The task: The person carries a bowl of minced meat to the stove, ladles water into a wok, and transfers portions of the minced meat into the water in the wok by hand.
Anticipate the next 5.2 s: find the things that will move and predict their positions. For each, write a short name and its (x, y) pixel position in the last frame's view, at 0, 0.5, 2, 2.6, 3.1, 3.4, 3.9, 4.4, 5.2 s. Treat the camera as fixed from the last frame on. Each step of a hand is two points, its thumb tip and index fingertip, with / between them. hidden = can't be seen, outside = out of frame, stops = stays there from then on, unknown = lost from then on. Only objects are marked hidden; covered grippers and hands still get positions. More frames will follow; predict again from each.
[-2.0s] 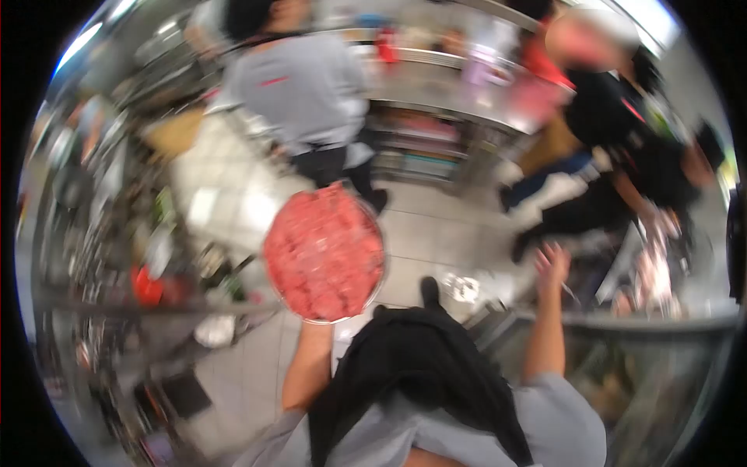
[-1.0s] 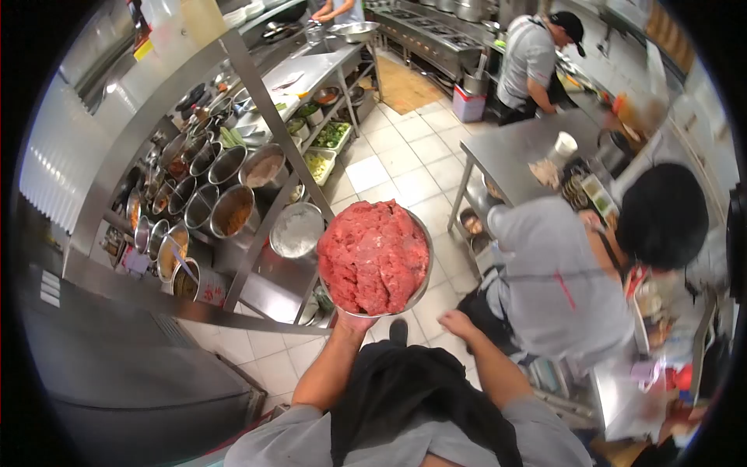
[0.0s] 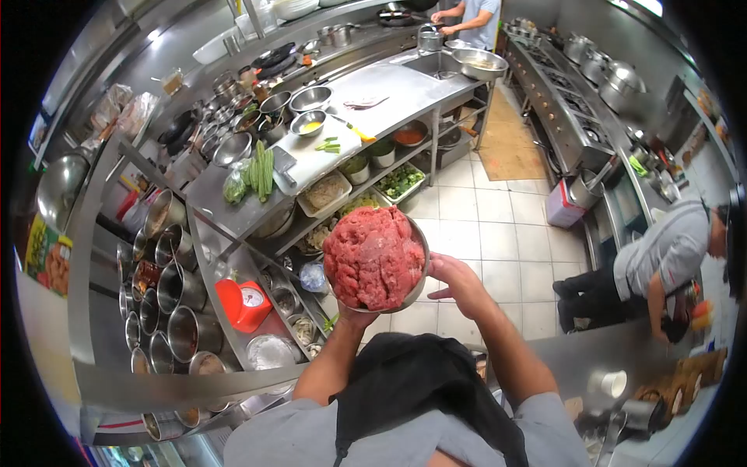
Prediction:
steel bowl of minced meat: (376, 259) (398, 174) (396, 71) stops
left hand: (335, 263)/(370, 245) (377, 167)/(389, 159) (426, 47)/(427, 46) (463, 32)/(463, 31) (464, 25)/(462, 25) (441, 26)/(438, 29) (493, 34)/(490, 33) (494, 49)/(490, 54) (510, 64)/(511, 68)
right hand: (437, 259)/(425, 260) (430, 160)/(435, 164) (416, 69)/(415, 72) (531, 95)/(529, 96) (525, 85)/(523, 88) (542, 91)/(541, 95) (526, 69)/(525, 73) (505, 59)/(504, 60) (487, 43)/(487, 45)

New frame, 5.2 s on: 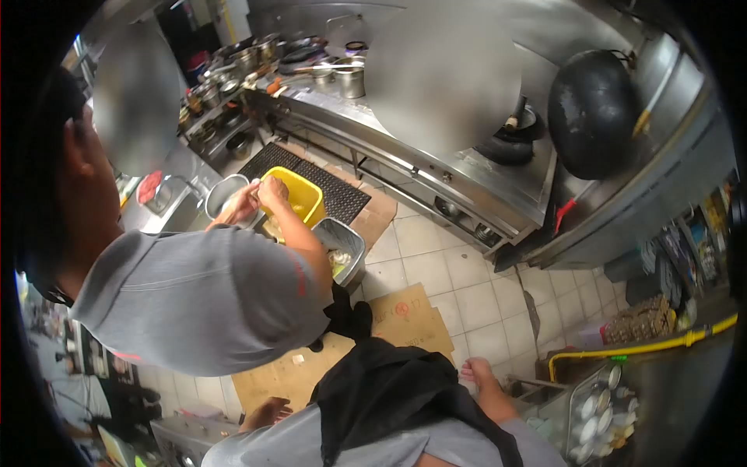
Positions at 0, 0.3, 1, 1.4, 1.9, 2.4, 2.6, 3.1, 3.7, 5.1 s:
left hand: (288, 401)/(289, 403) (325, 393)/(328, 395) (368, 343)/(373, 349) (412, 308)/(418, 312) (391, 259)/(399, 259) (362, 235)/(362, 238) (384, 207)/(387, 210) (325, 183)/(327, 185) (250, 153)/(251, 155) (263, 54)/(265, 53)
right hand: (467, 357)/(465, 357) (459, 287)/(457, 288) (435, 216)/(434, 218) (392, 180)/(392, 184) (345, 162)/(345, 165) (333, 154)/(332, 157) (314, 141)/(314, 144) (277, 136)/(278, 140) (245, 119)/(246, 122) (299, 80)/(299, 83)

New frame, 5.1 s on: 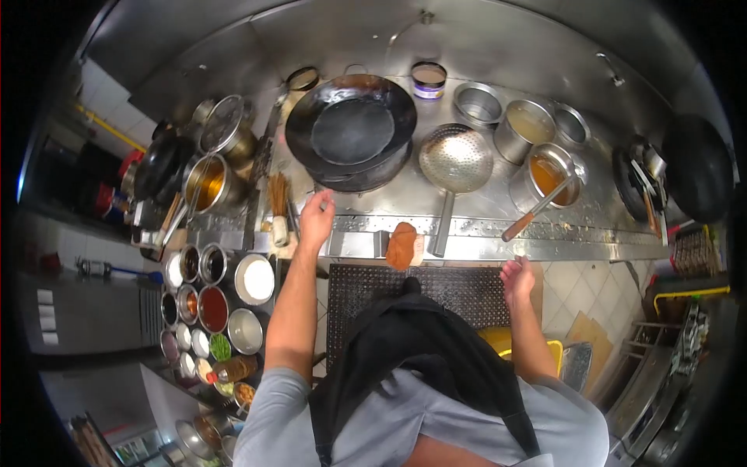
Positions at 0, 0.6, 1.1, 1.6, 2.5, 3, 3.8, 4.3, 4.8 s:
left hand: (332, 201)/(329, 193) (344, 178)/(347, 173) stops
right hand: (521, 257)/(513, 256) (501, 260)/(493, 264) (443, 335)/(444, 342) (455, 312)/(454, 316) (453, 321)/(449, 326) (457, 311)/(454, 316) (451, 323)/(448, 329) (455, 324)/(450, 334) (446, 335)/(443, 340)

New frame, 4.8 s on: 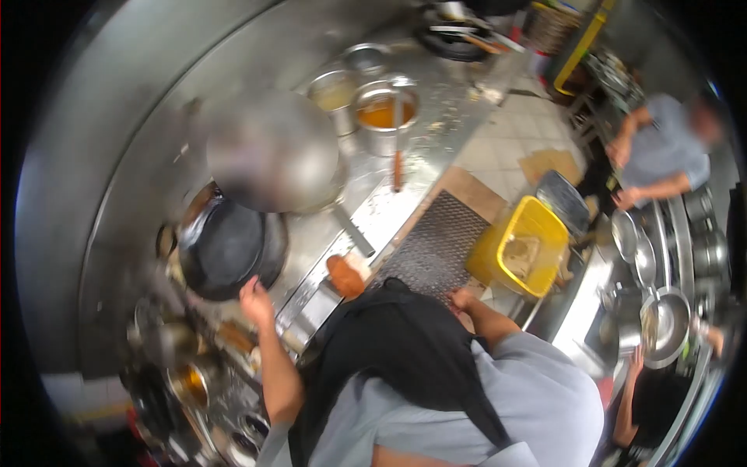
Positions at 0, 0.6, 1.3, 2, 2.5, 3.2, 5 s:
long steel ladle with wooden handle: (398, 134) (398, 134) (186, 191) (244, 147) (257, 116) (265, 102) hidden
thin steel swivel faucet spout: (185, 128) (185, 128) (185, 128) (207, 104) (212, 91) stops
right hand: (445, 292)/(448, 297) (422, 185)/(415, 191) (210, 221)/(205, 219) (272, 180)/(262, 174) (287, 132)/(284, 134) (290, 115)/(286, 117) unknown

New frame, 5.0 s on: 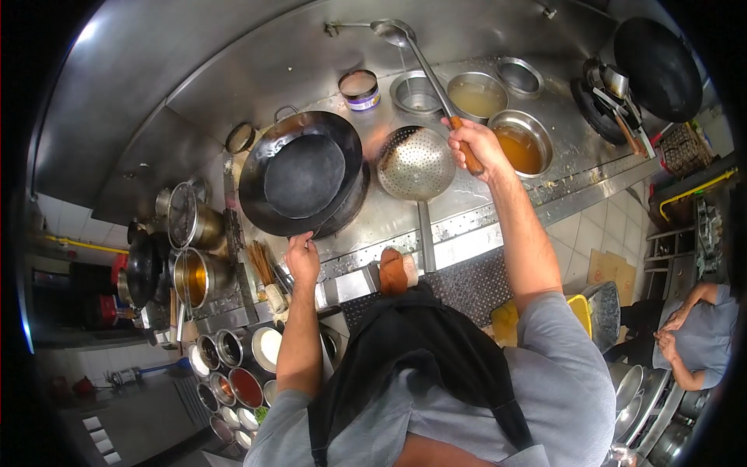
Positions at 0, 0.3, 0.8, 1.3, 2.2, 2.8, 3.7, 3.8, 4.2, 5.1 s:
steel bowl of minced meat: hidden hidden hidden outside outside (524, 456) (491, 265) (486, 249) (481, 241) (477, 238)
long steel ladle with wooden handle: hidden (447, 101) (520, 165) (520, 174) (520, 174) (520, 174) (522, 158) (523, 158) (519, 159) (527, 164)
left hand: (310, 240)/(310, 232) (308, 242)/(308, 231) (349, 257)/(356, 249) (433, 277)/(443, 276) (520, 426)/(526, 425) (450, 342)/(458, 336) (512, 193)/(507, 178) (518, 197)/(515, 182) (545, 215)/(528, 198) (480, 252)/(492, 224)

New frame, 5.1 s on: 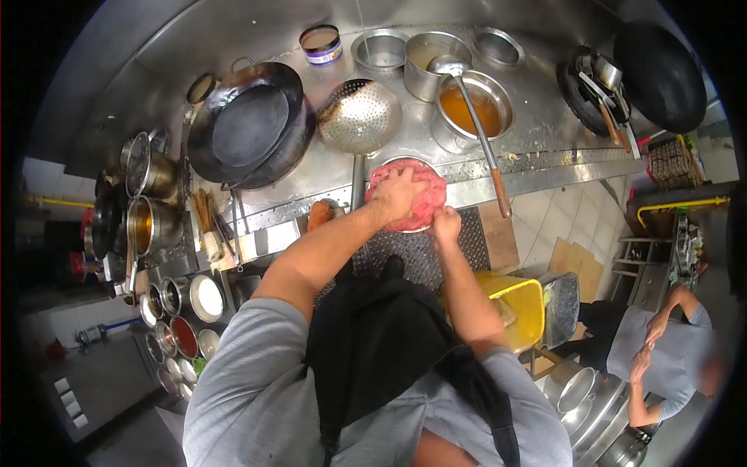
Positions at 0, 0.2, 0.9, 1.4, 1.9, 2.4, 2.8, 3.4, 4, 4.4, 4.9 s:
steel bowl of minced meat: (406, 195) (407, 195) (403, 194) (395, 189) (392, 187) (392, 186) (397, 188) (410, 192) (406, 190) (400, 188) (397, 184)
handful of minced meat: hidden hidden (382, 125) (224, 127) (225, 124) (233, 130) stops
handful of minced meat: hidden hidden hidden hidden hidden hidden hidden hidden hidden (360, 121) (245, 124)
left hand: (408, 211)/(425, 183) (411, 196)/(426, 177) (383, 133)/(393, 118) (232, 123)/(228, 114) (223, 113)/(225, 117) (217, 121)/(218, 115) (283, 130)/(287, 115) (399, 214)/(401, 173) (402, 195)/(400, 173) (365, 122)/(369, 110) (249, 115)/(252, 116)

